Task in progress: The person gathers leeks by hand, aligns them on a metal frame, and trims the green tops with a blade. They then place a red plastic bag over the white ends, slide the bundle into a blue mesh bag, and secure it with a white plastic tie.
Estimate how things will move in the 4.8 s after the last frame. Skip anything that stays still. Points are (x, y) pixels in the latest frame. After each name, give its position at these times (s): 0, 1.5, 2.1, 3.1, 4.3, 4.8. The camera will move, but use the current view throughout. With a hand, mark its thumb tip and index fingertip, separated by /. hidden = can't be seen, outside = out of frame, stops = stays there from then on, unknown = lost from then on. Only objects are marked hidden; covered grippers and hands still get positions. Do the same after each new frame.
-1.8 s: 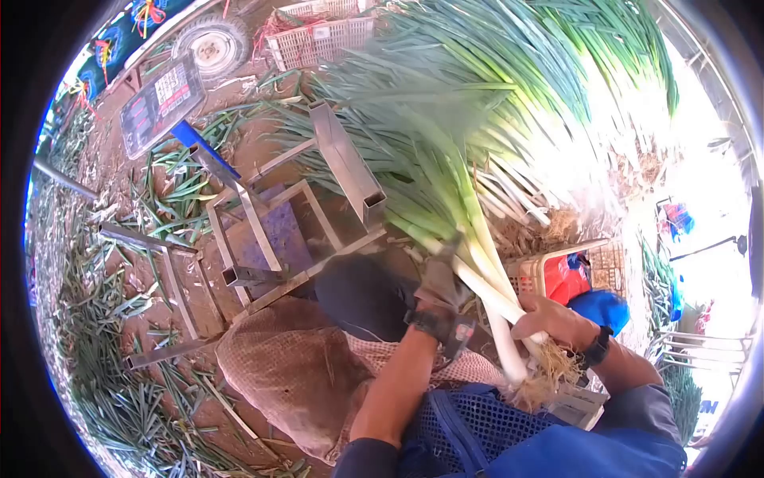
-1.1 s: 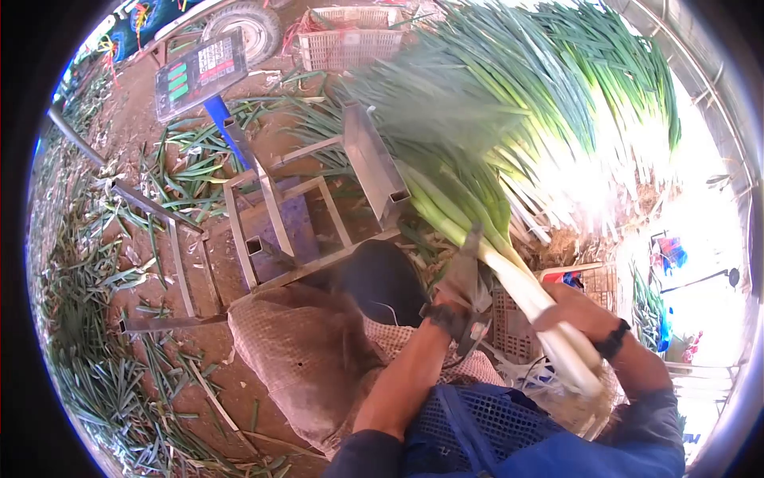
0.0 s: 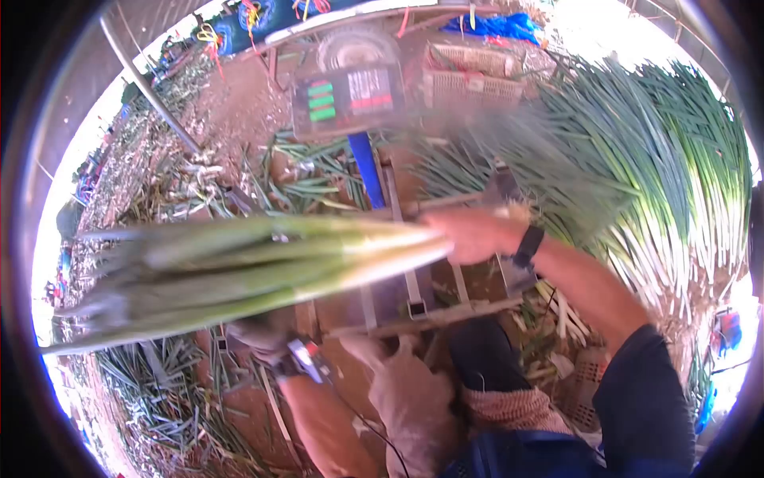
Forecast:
bunch of leeks: (304, 257) (394, 270) (390, 289) (366, 296) (331, 308) (361, 283)
torn green leek leaf: hidden hidden hidden hidden (283, 284) (219, 316)
left hand: (218, 307)/(224, 261) (387, 271)/(376, 248) (394, 278)/(369, 270) (395, 276)/(380, 261) (391, 276)/(388, 270) (390, 277)/(374, 261)
right hand: (444, 252)/(431, 235) (457, 269)/(459, 262) (461, 275)/(462, 261) (454, 264)/(457, 256) (311, 297)/(325, 295) (278, 345)/(288, 333)

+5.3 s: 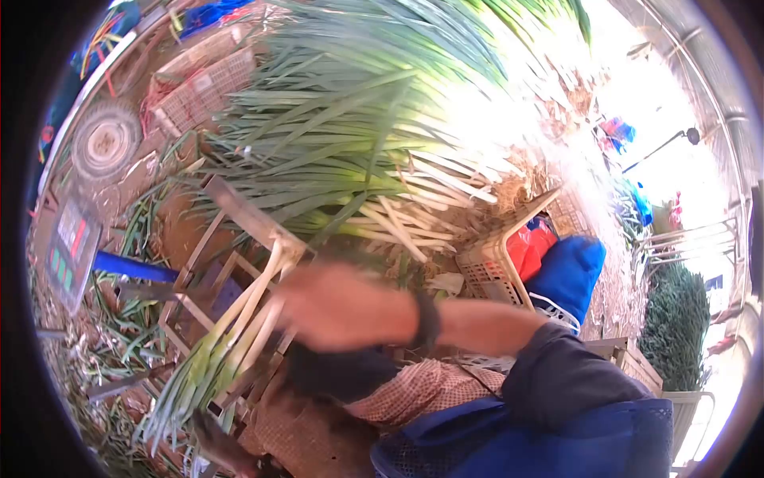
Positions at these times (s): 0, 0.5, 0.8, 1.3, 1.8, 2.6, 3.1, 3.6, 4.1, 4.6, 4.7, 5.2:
bunch of leeks: hidden hidden (443, 115) (418, 113) (360, 173) (347, 164) (347, 190) (355, 200) (348, 206) (334, 212) (325, 212) (323, 211)
long green leek leaf: hidden hidden hidden hidden hidden hidden hidden hidden (279, 70) (476, 196) (488, 199) (447, 278)
left hand: (209, 418)/(199, 413) (273, 357)/(265, 347) (331, 307)/(329, 300) (343, 284)/(344, 278) (402, 216)/(399, 215) (402, 209)/(394, 200) (393, 229)/(397, 231) (409, 251)/(408, 249) (393, 250)/(397, 239) (370, 245)/(375, 246) (369, 249)/(373, 246) (362, 250)/(370, 250)
right hand: (305, 335)/(299, 317) (469, 140)/(470, 125) (476, 140)/(476, 132) (460, 163)/(466, 156) (447, 150)/(445, 149) (420, 108)/(431, 102) (409, 255)/(405, 240) (360, 191)/(351, 178) (268, 84)/(286, 99) (544, 161)/(531, 158) (546, 176)/(537, 179) (480, 289)/(480, 284)

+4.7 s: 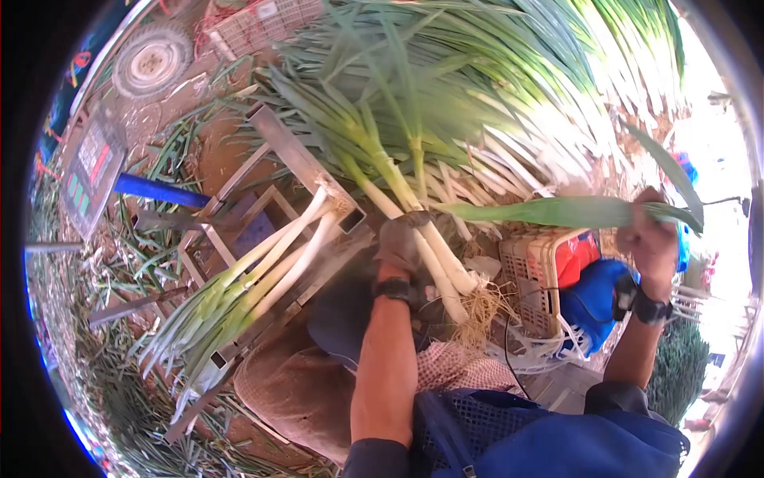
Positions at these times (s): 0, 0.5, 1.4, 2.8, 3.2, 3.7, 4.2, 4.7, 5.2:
bunch of leeks: (382, 167) (380, 167) (402, 174) (77, 372) (160, 290) (198, 261) (212, 262) (203, 267) (199, 272)
long green leek leaf: (567, 212) (487, 265) hidden hidden hidden hidden hidden hidden hidden
left hand: (420, 218)/(425, 217) (414, 219)/(421, 221) (446, 228)/(448, 224) unknown
right hand: (632, 211)/(622, 209) (516, 287)/(517, 281) (446, 253)/(450, 234) (363, 354)/(256, 251) (249, 221)/(228, 210) (263, 235)/(256, 231) (297, 221)/(292, 221) (275, 246)/(275, 241) (277, 226)/(278, 215)

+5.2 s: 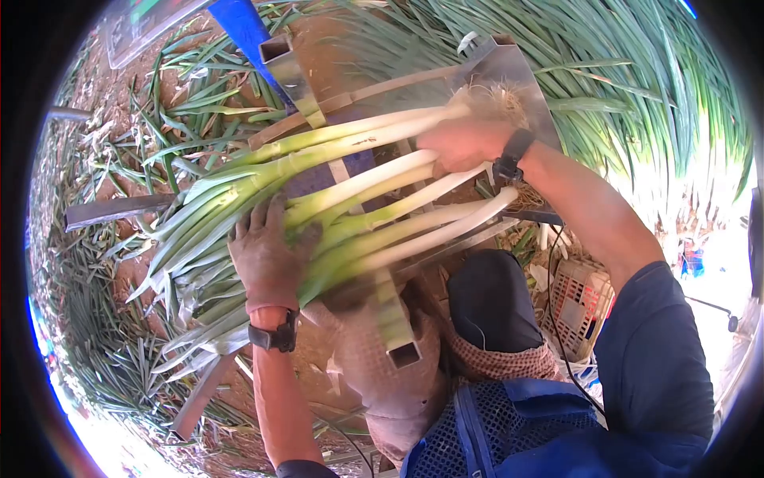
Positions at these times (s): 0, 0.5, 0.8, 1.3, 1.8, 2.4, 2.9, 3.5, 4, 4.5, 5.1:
bunch of leeks: (292, 185) (309, 184) (309, 186) (314, 177) (302, 172) (332, 188) (300, 197) stops
bunch of leeks: hidden hidden hidden hidden hidden hidden hidden hidden (581, 179) (604, 224) (579, 251)
left hand: (313, 230)/(281, 194) (327, 236)/(290, 195) (327, 236)/(287, 195) (343, 210)/(312, 207) (328, 195)/(310, 187) (295, 185)/(286, 188) (292, 169)/(283, 165) (214, 260)/(203, 249) (283, 328)/(264, 307) (587, 256)/(575, 246) (592, 286)/(579, 259)
right hand: (443, 171)/(442, 157) (493, 194)/(482, 175) (487, 188)/(478, 163) (477, 180)/(471, 159) (388, 153)/(379, 124) (409, 170)/(387, 148) (589, 172)/(588, 163) (626, 194)/(630, 188) (588, 215)/(590, 216) (614, 306)/(599, 305) (593, 277)/(590, 268)

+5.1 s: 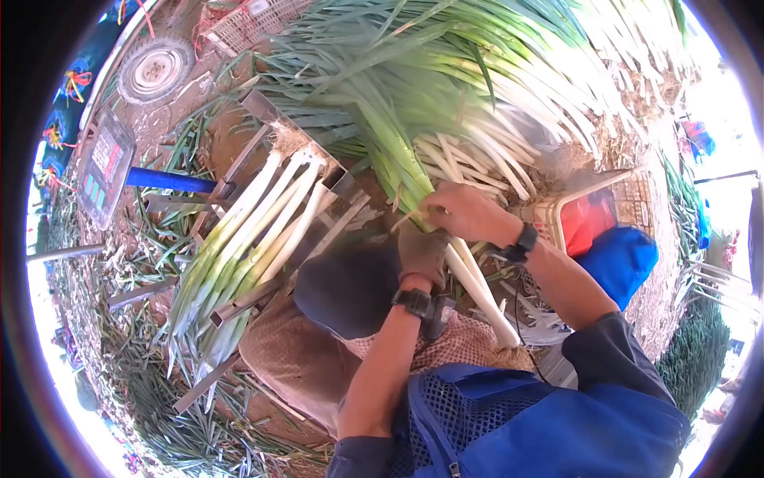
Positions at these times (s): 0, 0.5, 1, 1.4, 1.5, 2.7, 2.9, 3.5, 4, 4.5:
bunch of leeks: (415, 197) (414, 200) (420, 198) (425, 193) (425, 192) (434, 199) (441, 197) (130, 345) (197, 243) (204, 226)
left hand: (455, 224)/(429, 203) (455, 225)/(429, 206) (458, 220)/(438, 209) (455, 218)/(448, 212) (455, 219)/(449, 214) (454, 215)/(463, 208) (421, 176)/(445, 160) unknown
right hand: (431, 216)/(435, 207) (455, 185)/(461, 181) (468, 144)/(460, 147) (470, 163)/(471, 158) (444, 151)/(446, 144) (477, 293)/(486, 269) (511, 322)/(504, 286) (336, 311)/(273, 226) (245, 173)/(237, 167) (242, 182)/(244, 164)

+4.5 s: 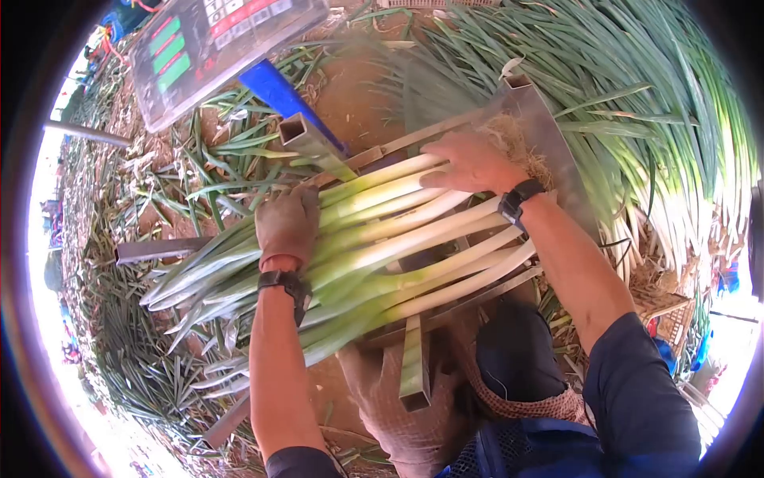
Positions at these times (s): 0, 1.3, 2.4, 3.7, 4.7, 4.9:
bunch of leeks: (340, 206) (356, 229) stops
bunch of leeks: hidden hidden (608, 253) (714, 343) (388, 331) (383, 307)
left hand: (314, 194)/(307, 195) (258, 340)/(250, 323) (606, 297)/(599, 295) unknown
right hand: (431, 176)/(432, 150) (615, 243)/(627, 226) (623, 323)/(613, 314) (665, 431)/(689, 394) (521, 280)/(508, 251) (496, 270)/(492, 242)

